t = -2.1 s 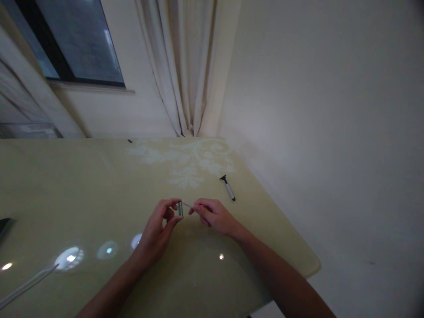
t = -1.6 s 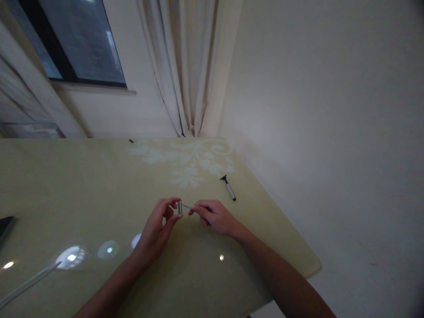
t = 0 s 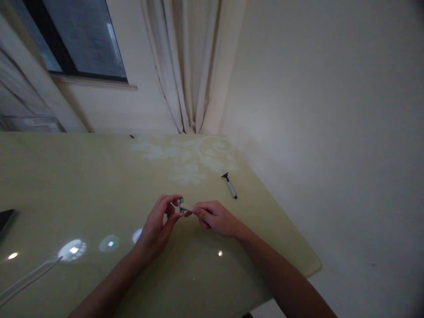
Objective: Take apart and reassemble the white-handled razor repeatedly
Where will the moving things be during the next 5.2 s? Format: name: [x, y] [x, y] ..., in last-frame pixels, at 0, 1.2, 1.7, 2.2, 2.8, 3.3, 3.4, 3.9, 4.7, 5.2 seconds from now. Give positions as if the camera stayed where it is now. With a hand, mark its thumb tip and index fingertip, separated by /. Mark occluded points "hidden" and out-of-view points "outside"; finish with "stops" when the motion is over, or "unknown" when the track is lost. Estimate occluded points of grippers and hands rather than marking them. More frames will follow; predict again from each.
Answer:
white toothbrush with dark bristles: [194, 211] [198, 202] [197, 202] [196, 208] [195, 208] [194, 212] [195, 208] [193, 215] [194, 209] [197, 204]
right hand: [193, 209]/[186, 218] [196, 203]/[194, 215] [196, 203]/[193, 213] [194, 206]/[189, 215] [194, 206]/[187, 216] [192, 209]/[185, 219] [193, 207]/[187, 216] [192, 211]/[184, 221] [192, 208]/[186, 217] [195, 204]/[189, 214]

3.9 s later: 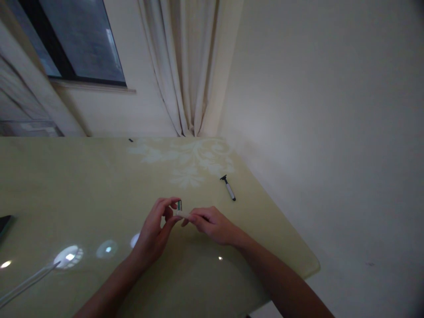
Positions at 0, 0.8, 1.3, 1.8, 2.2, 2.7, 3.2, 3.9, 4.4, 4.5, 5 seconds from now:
white toothbrush with dark bristles: [192, 218] [193, 211] [195, 207] [195, 211] [197, 206] [196, 207] [192, 216] [196, 206] stops
right hand: [190, 214]/[183, 224] [191, 210]/[185, 220] [193, 207]/[188, 216] [193, 209]/[188, 218] [195, 206]/[189, 214] [194, 207]/[188, 215] [190, 212]/[184, 221] [192, 206]/[187, 216] stops

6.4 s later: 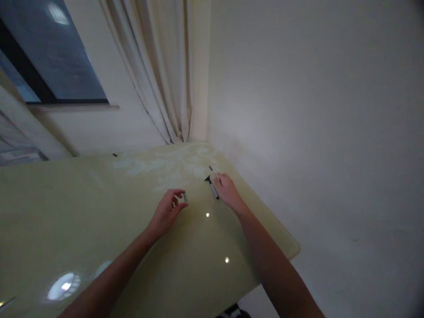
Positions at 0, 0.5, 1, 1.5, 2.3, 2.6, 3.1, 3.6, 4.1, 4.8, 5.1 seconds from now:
white and black razor handle: [213, 188] [213, 188] [213, 188] [213, 188] [213, 188] [213, 188] [212, 184] [198, 187] [146, 201] [147, 208] [147, 208]
white toothbrush with dark bristles: [218, 177] [222, 181] [224, 185] [222, 185] [224, 186] [216, 186] [216, 186] [216, 186] [216, 186] [203, 186] [157, 198]
green-striped razor cartridge: [185, 198] [199, 191] [201, 193] [201, 193] [199, 192] [199, 192] [167, 199] [129, 210] stops
green-striped razor cartridge: [207, 178] [207, 178] [207, 178] [207, 178] [207, 178] [207, 178] [208, 178] [190, 178] [144, 193] stops
left hand: [185, 202]/[184, 193] [201, 193]/[198, 187] [202, 196]/[201, 190] [202, 196]/[201, 190] [188, 186]/[193, 188] [201, 192]/[197, 185] [170, 200]/[168, 198] [129, 211]/[131, 207] stops
right hand: [214, 177]/[211, 180] [221, 183]/[222, 181] [225, 185]/[225, 181] [225, 186]/[224, 183] [225, 176]/[225, 180] [231, 175]/[224, 175] [211, 184]/[214, 185] [201, 189]/[201, 188] [143, 208]/[145, 202] [212, 190]/[208, 187] [167, 202]/[163, 196]

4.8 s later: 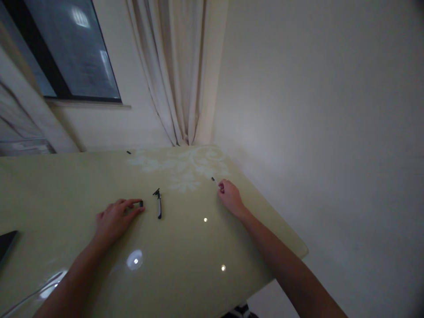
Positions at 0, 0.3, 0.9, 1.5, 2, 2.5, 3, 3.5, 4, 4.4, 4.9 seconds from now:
white and black razor handle: [159, 206] [159, 206] [159, 206] [158, 202] [191, 204] [190, 223] [215, 189] [231, 180] [216, 187] [209, 196] [197, 212]
white toothbrush with dark bristles: [219, 186] [178, 194] [181, 196] stops
green-striped razor cartridge: [141, 204] [141, 205] [144, 203] [144, 204] [144, 204] [144, 204] [144, 204] [144, 204] [144, 204] [145, 204] [186, 214]
green-striped razor cartridge: [156, 192] [156, 192] [156, 192] [155, 191] [186, 200] [180, 215] [195, 202] [214, 190] stops
left hand: [140, 205]/[140, 202] [140, 206]/[140, 202] [142, 206]/[141, 202] [161, 209]/[155, 222] [172, 213]/[177, 215] [182, 225]/[184, 211] [197, 210]/[196, 197] [214, 195]/[210, 185] [141, 209]/[135, 199] [144, 207]/[143, 203] [184, 224]/[183, 210]
right hand: [221, 192]/[217, 190] [178, 201]/[174, 195] [177, 192]/[182, 184] [191, 199]/[190, 204] [189, 204]/[181, 216] [187, 216]/[189, 234] [218, 177]/[209, 190] [235, 169]/[227, 181] [217, 178]/[211, 187] [207, 185]/[203, 196] [185, 218]/[183, 222]

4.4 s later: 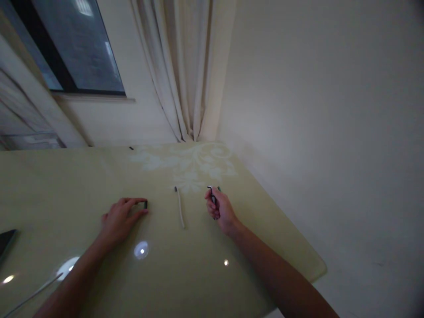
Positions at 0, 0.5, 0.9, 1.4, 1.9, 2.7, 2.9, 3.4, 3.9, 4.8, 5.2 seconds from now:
white and black razor handle: [213, 198] [200, 217] [201, 217] [197, 232] [200, 218] [197, 221] [197, 221] [198, 221] [197, 220] [231, 191] [226, 188]
white toothbrush with dark bristles: [180, 208] [180, 208] [180, 208] [180, 208] [180, 208] [180, 208] [180, 208] [180, 208] [180, 208] [180, 208] [188, 203]
green-striped razor cartridge: [146, 205] [185, 224] [187, 221] [184, 231] [177, 218] [177, 221] [177, 222] [178, 224] [178, 222] [223, 177] [221, 181]
left hand: [146, 206]/[146, 201] [185, 229]/[185, 213] [183, 227]/[182, 214] [183, 227]/[189, 226] [177, 224]/[180, 211] [180, 228]/[180, 212] [179, 229]/[180, 212] [180, 231]/[183, 216] [180, 230]/[180, 214] [179, 212]/[172, 223] [184, 207]/[177, 218]
right hand: [212, 187]/[207, 198] [186, 224]/[184, 226] [188, 222]/[186, 223] [189, 236]/[182, 226] [192, 222]/[191, 218] [189, 224]/[187, 222] [189, 225]/[186, 224] [187, 228]/[187, 227] [187, 225]/[187, 224] [226, 183]/[226, 185] [223, 184]/[226, 188]

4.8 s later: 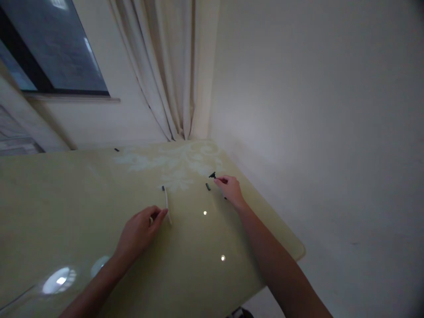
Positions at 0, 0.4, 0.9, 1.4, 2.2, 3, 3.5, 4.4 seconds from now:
white toothbrush with dark bristles: [167, 204] [171, 199] [210, 182] [222, 179] [190, 201] [189, 199] [186, 201] [184, 206]
green-striped razor cartridge: [208, 186] [208, 186] [205, 186] [203, 186] [179, 213] [175, 211] [169, 208] [165, 207]
left hand: [167, 210]/[161, 223] [173, 205]/[167, 217] [207, 191]/[206, 200] [205, 189]/[203, 185] [182, 219]/[175, 209] [179, 218]/[175, 205] [173, 214]/[169, 202] [169, 211]/[166, 199]
right hand: [215, 179]/[215, 181] [213, 181]/[216, 184] [203, 178]/[204, 189] [218, 168]/[217, 181] [180, 212]/[182, 215] [188, 197]/[183, 209] [188, 203]/[179, 195] [186, 205]/[178, 201]

